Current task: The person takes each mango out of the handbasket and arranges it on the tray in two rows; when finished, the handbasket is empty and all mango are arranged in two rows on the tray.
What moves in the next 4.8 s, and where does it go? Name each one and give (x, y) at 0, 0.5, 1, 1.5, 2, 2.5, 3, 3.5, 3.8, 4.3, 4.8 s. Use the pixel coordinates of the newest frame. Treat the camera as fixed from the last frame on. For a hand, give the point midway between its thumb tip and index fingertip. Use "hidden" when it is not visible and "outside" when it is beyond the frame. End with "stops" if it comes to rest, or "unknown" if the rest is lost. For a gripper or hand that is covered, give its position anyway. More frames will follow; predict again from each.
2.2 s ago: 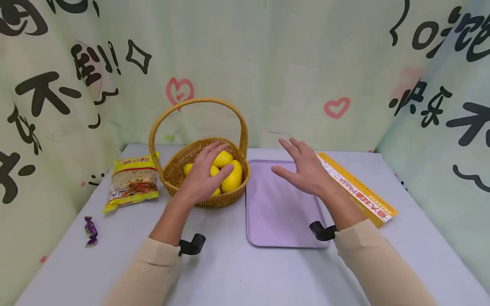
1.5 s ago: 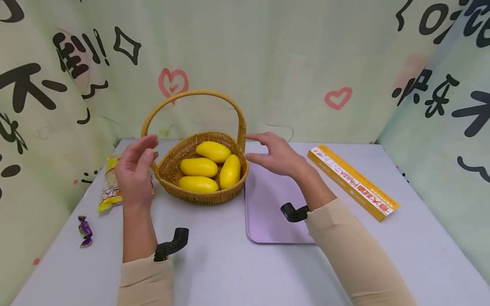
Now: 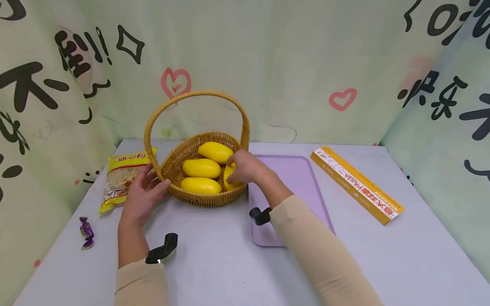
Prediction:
yellow mango: (230, 176) (227, 176) (225, 177) (225, 176) (226, 163) (238, 157) (269, 149) (285, 157) (279, 164) (275, 171) (269, 169)
right hand: (234, 171) (231, 175) (229, 179) (229, 176) (229, 169) (242, 165) (271, 157) (285, 160) (281, 168) (276, 168) (269, 168)

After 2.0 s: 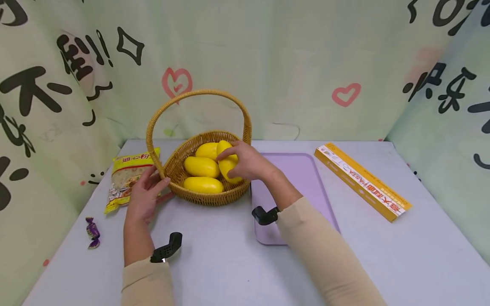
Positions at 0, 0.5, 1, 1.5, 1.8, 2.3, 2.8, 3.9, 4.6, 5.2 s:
yellow mango: (228, 162) (240, 155) (271, 147) (287, 155) (281, 162) (278, 169) (271, 167) (262, 161) stops
right hand: (232, 168) (244, 164) (273, 155) (288, 158) (284, 166) (279, 166) (271, 166) (264, 161) (266, 161) (264, 150)

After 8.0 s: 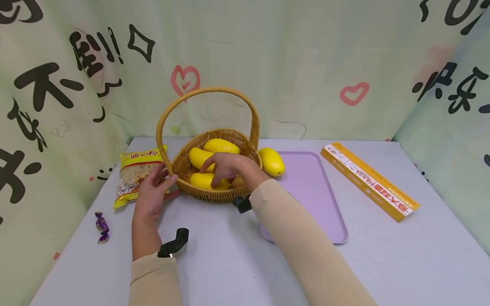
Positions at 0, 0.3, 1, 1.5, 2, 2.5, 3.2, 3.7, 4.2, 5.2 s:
yellow mango: (208, 181) (209, 181) (214, 174) (219, 167) (229, 162) (248, 157) (271, 154) (292, 152) (307, 154) (307, 164)
right hand: (214, 180) (216, 179) (220, 170) (226, 163) (235, 157) (254, 152) (277, 147) (296, 146) (310, 149) (311, 159)

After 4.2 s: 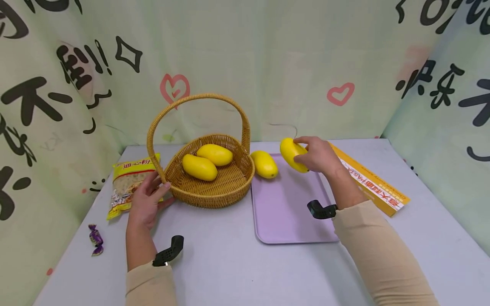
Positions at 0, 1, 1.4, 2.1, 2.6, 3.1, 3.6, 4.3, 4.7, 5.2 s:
yellow mango: (295, 155) (297, 165) (297, 164) (293, 164) stops
right hand: (301, 149) (303, 159) (302, 158) (299, 155) (285, 149) (270, 146) (257, 149) (235, 156) (228, 153) (224, 149)

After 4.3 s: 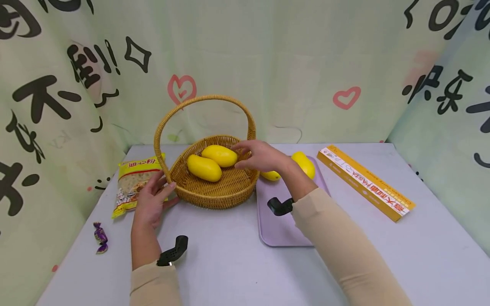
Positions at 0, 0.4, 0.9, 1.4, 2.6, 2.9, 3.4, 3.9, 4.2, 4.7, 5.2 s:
yellow mango: (220, 156) (220, 156) (218, 156) (215, 156) (221, 150) (222, 149) (226, 147) (240, 157) (251, 168) (269, 179) (278, 191)
right hand: (240, 158) (233, 154) (229, 150) (227, 156) (230, 149) (231, 149) (236, 148) (250, 157) (262, 168) (278, 181) (285, 191)

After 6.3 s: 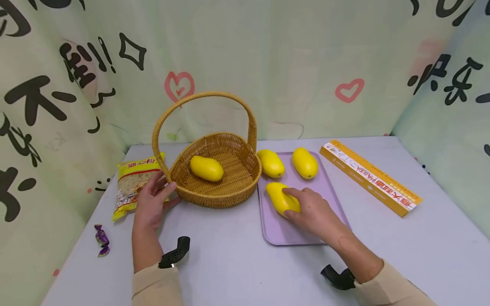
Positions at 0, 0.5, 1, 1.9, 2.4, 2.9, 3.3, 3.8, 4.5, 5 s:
right hand: (290, 200) (287, 201) (289, 196) (263, 168) (241, 160) (226, 155) (219, 154) (215, 161) (218, 165) (219, 157)

